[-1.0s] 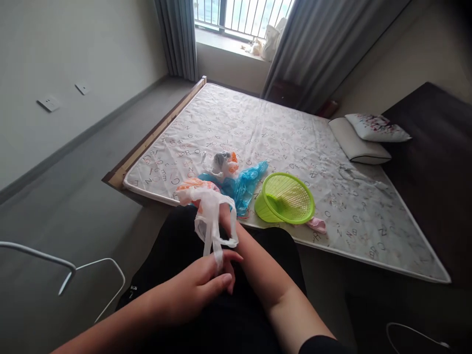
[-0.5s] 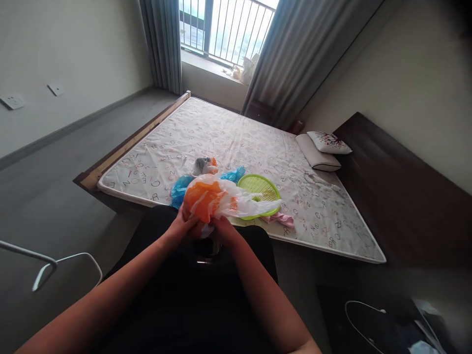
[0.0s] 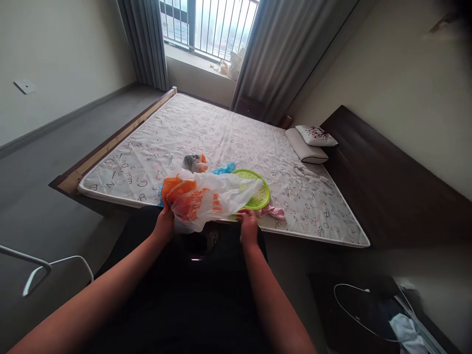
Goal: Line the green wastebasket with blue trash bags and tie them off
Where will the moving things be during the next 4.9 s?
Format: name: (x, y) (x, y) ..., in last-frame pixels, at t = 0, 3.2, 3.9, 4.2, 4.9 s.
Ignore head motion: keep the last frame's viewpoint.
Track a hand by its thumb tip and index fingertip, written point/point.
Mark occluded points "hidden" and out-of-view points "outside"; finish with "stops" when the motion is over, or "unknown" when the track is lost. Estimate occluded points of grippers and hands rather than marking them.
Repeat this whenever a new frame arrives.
white plastic bag with orange print: (205, 197) (199, 229) (215, 207) stops
left hand: (181, 203)/(183, 203) (198, 214)/(201, 210) (197, 214)/(176, 192) (199, 212)/(196, 208) (188, 209)/(192, 207)
right hand: (239, 210)/(236, 211) (202, 234)/(204, 213) (245, 199)/(237, 195) (236, 206)/(224, 202) (209, 234)/(204, 230)

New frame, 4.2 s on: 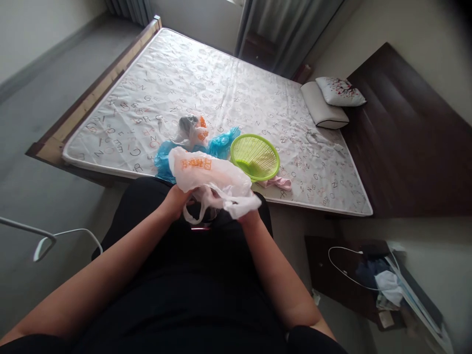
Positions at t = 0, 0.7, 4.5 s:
white plastic bag with orange print: (211, 179) (213, 177) (107, 109)
small red plastic bag: hidden (208, 180) (139, 95)
left hand: (198, 184)/(195, 180) (186, 181)/(190, 179) (213, 157)/(212, 154)
right hand: (241, 178)/(227, 174) (210, 212)/(204, 207) (276, 138)/(259, 146)

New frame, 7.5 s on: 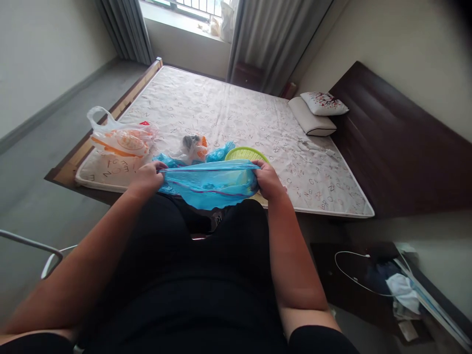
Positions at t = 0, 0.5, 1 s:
blue trash bag: (209, 184) (203, 192) (194, 203)
left hand: (164, 176)/(167, 171) (158, 170)/(162, 166) (173, 181)/(177, 182)
right hand: (247, 167)/(247, 164) (248, 172)/(244, 179) (211, 194)/(212, 187)

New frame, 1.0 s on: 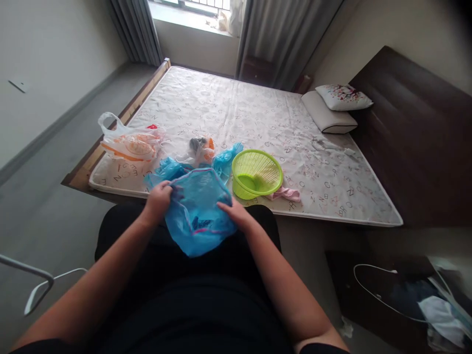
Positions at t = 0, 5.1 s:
blue trash bag: (199, 210) (217, 208)

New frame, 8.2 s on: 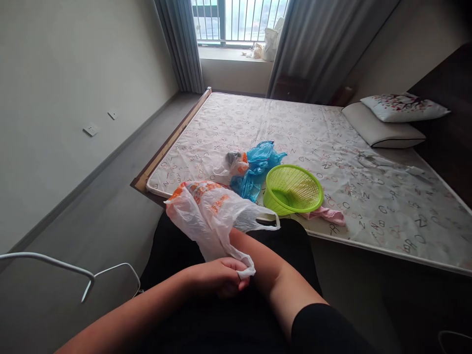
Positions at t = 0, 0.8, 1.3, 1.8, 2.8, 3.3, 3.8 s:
white plastic bag with orange print: (210, 216) (215, 225) (223, 231) (231, 244) (239, 222) (249, 234) (241, 235)
small red plastic bag: hidden (219, 222) (225, 233) (226, 248) hidden hidden hidden
blue trash bag: hidden (216, 222) (223, 230) (225, 244) hidden hidden hidden
left hand: (242, 294)/(241, 292) (182, 226)/(183, 228) (193, 232)/(189, 228) (224, 213)/(225, 226) (245, 250)/(238, 210) (289, 284)/(297, 256) (246, 204)/(242, 214)

